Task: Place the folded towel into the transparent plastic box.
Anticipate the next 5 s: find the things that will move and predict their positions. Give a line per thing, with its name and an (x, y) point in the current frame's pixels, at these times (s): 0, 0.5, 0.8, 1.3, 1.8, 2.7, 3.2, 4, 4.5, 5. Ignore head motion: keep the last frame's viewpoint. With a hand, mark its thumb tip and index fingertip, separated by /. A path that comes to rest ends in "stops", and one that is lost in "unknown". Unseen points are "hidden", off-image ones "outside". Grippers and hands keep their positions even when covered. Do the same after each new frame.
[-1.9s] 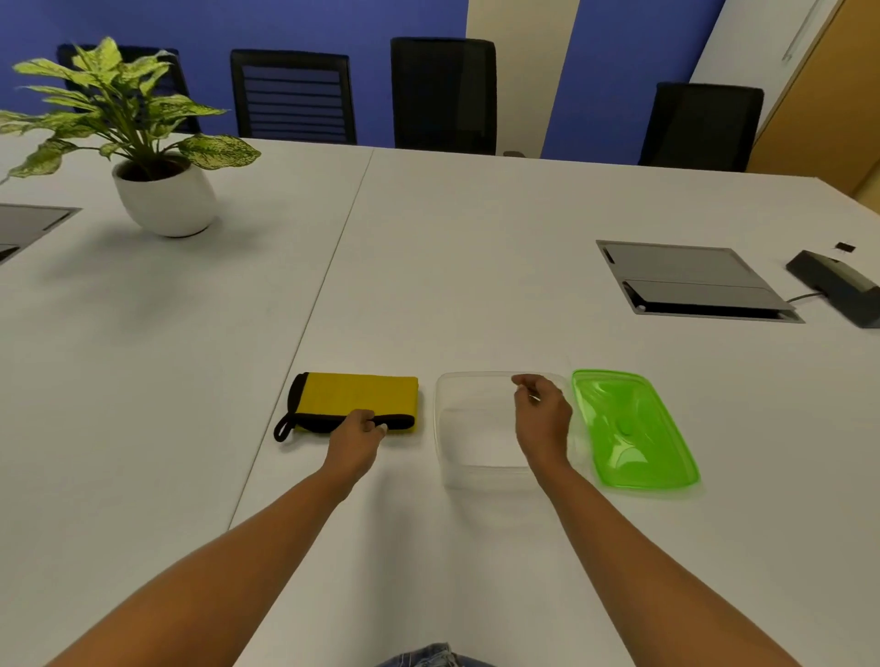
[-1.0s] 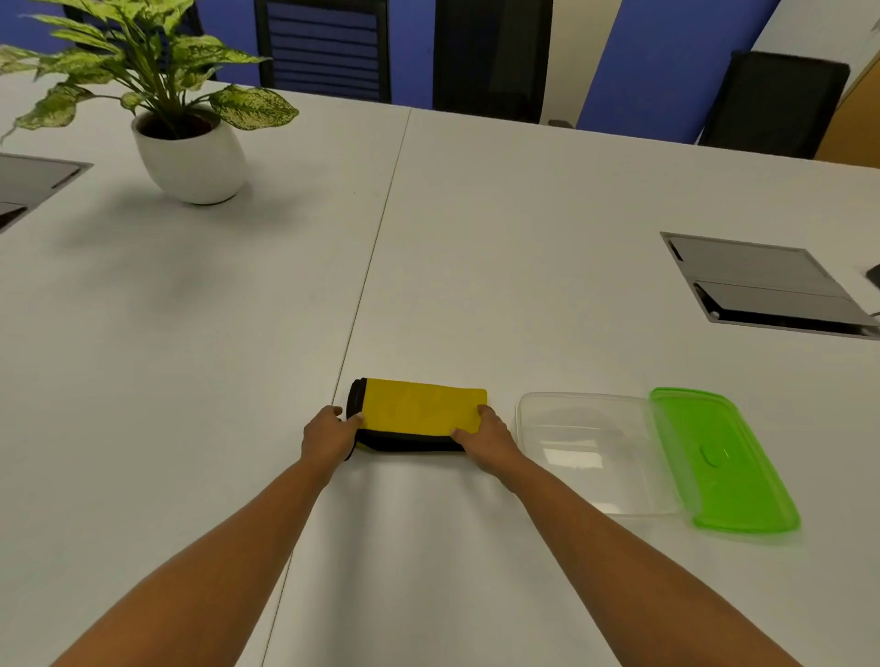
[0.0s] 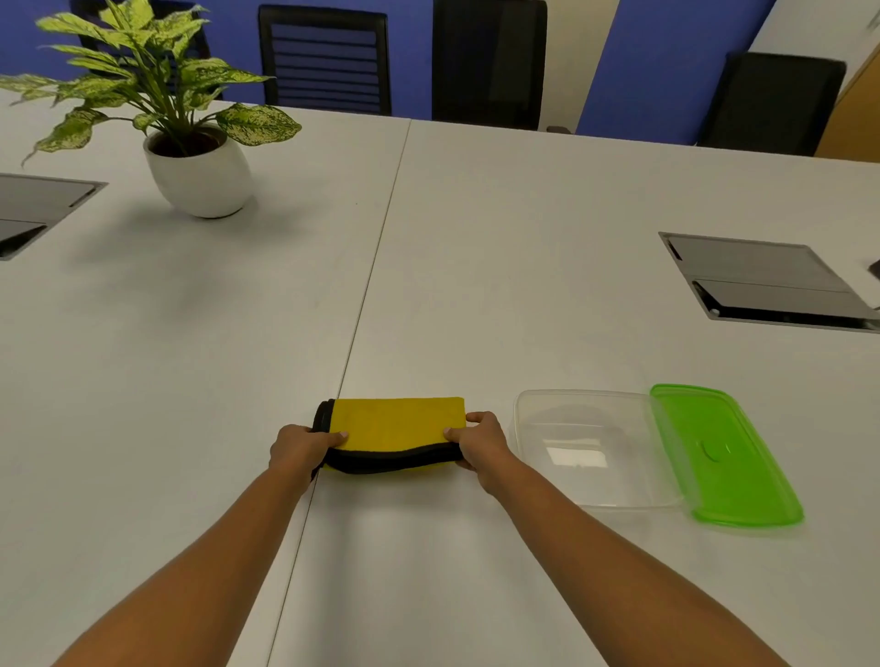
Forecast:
folded yellow towel with black trim: (393, 432) (458, 408) (553, 410) (605, 434) (560, 434) (559, 454) (554, 453) stops
left hand: (347, 434)/(321, 446) (393, 405)/(380, 417) (488, 409)/(483, 419) (552, 432)/(532, 434) (506, 431)/(482, 429) (499, 462)/(495, 428) (583, 460)/(547, 416) (584, 471)/(529, 426) (588, 474)/(530, 424) (541, 441)/(532, 425)
right hand: (445, 432)/(463, 420) (523, 404)/(526, 390) (615, 416)/(609, 408) (667, 446)/(661, 433) (619, 445)/(622, 429) (618, 455)/(621, 459) (561, 466)/(547, 417) (541, 496)/(540, 433) (544, 502)/(539, 430) (561, 450)/(554, 420)

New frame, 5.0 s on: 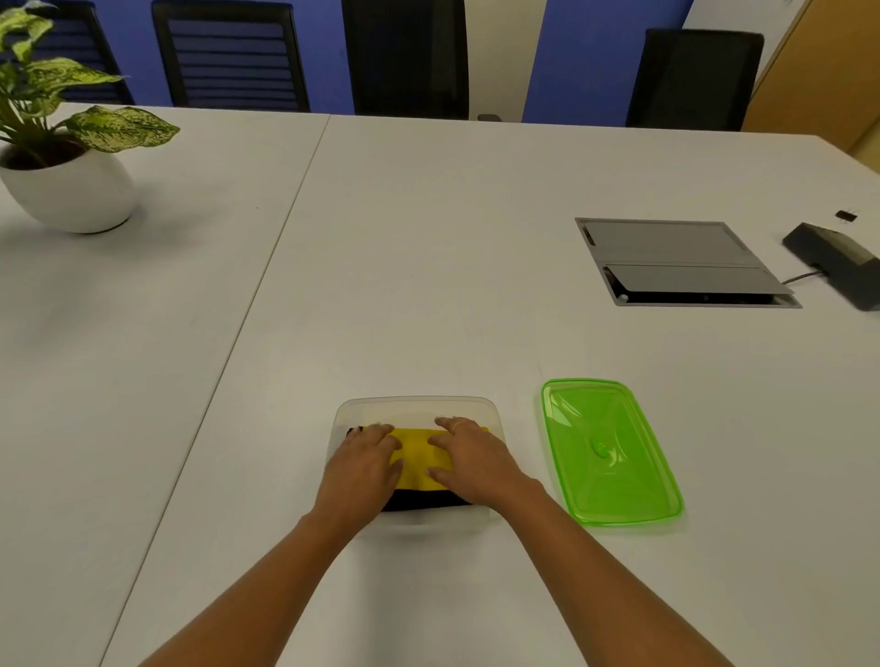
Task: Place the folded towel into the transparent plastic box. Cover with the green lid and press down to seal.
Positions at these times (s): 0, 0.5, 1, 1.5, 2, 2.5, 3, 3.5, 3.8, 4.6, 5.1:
green plastic lid: (608, 450) (608, 450) (606, 452) (536, 394) (405, 382) (411, 374) (421, 430) (423, 443) (421, 449) (416, 456) (412, 456)
left hand: (403, 456)/(402, 438) (351, 444)/(330, 403) (341, 446)/(326, 404) (347, 419)/(338, 402) (343, 393)/(343, 365) (324, 367)/(328, 345) (351, 410)/(350, 397) (349, 421)/(343, 405) (350, 427)/(344, 409) (341, 429)/(325, 415) (330, 435)/(324, 424)
right hand: (425, 464)/(427, 430) (543, 450)/(545, 432) (560, 478)/(558, 469) (523, 426)/(524, 409) (460, 386)/(449, 372) (505, 378)/(519, 351) (505, 428)/(506, 423) (507, 443)/(509, 439) (505, 450)/(506, 446) (497, 453)/(502, 455) (496, 451)/(502, 453)

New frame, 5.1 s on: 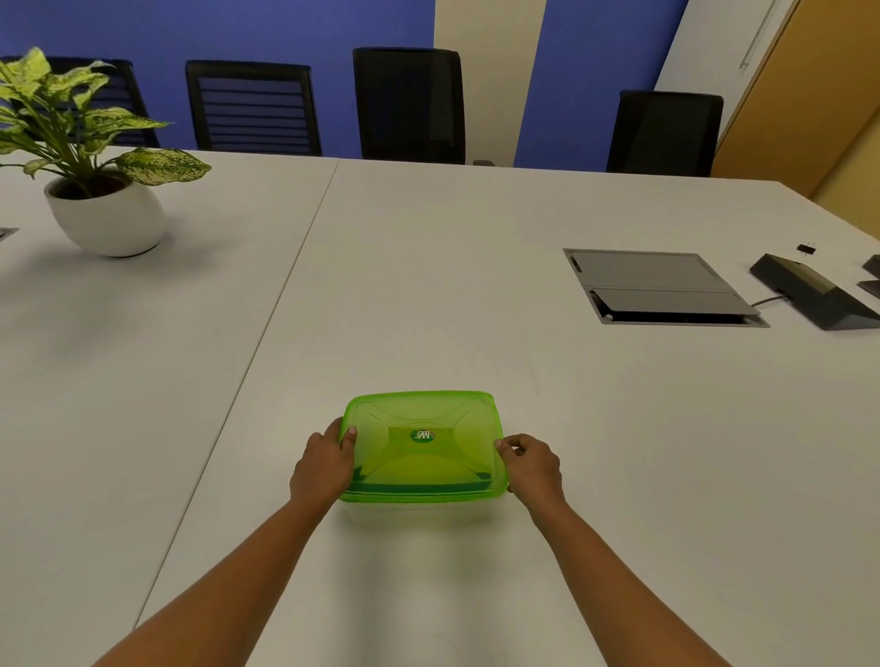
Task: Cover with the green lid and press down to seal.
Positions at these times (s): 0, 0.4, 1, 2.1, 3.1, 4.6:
folded yellow towel with black trim: (422, 461) (422, 461) (424, 462) (423, 457) (416, 440) (419, 423)
green plastic lid: (422, 444) (424, 446) (422, 447) (422, 437) (417, 407) (422, 400)
transparent plastic box: (422, 462) (422, 462) (424, 462) (421, 457) (416, 440) (420, 423)
left hand: (349, 424)/(342, 418) (364, 432)/(340, 429) (365, 434)/(336, 440) (364, 432)/(335, 443) (345, 389)/(340, 402) (356, 397)/(357, 396)
right hand: (497, 438)/(502, 442) (499, 441)/(499, 444) (502, 438)/(498, 438) (497, 433)/(503, 481) (492, 414)/(492, 445) (466, 370)/(482, 401)

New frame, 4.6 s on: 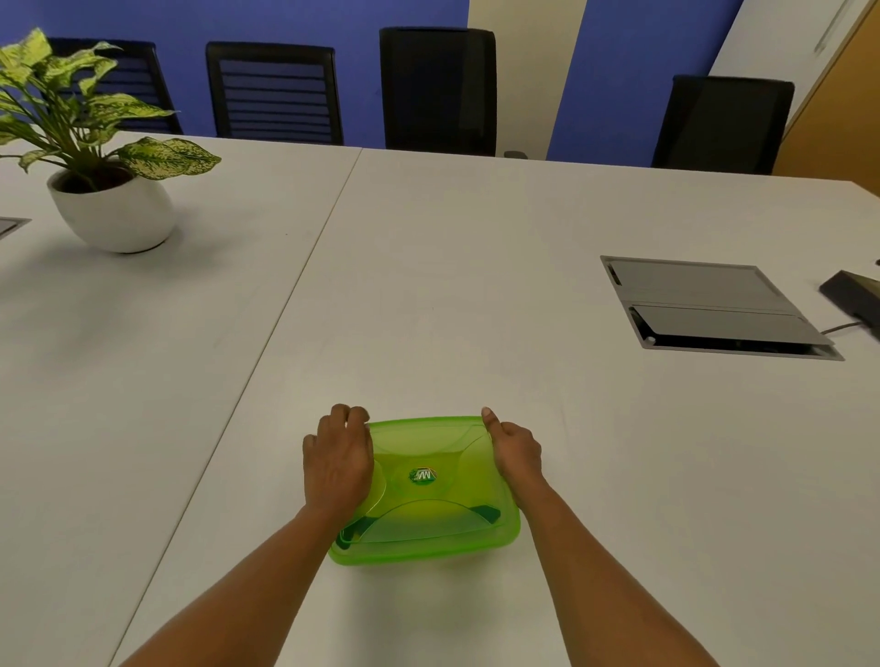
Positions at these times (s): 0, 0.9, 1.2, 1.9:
folded yellow towel with black trim: (422, 495) (408, 513) stops
green plastic lid: (424, 485) (405, 497) stops
transparent plastic box: (424, 495) (407, 511) stops
left hand: (356, 435)/(358, 433) (412, 467)/(393, 422) (407, 452)/(384, 409) (393, 453)/(380, 400)
right hand: (484, 407)/(501, 447) (445, 472)/(473, 435) (433, 456)/(462, 417) (431, 439)/(457, 399)

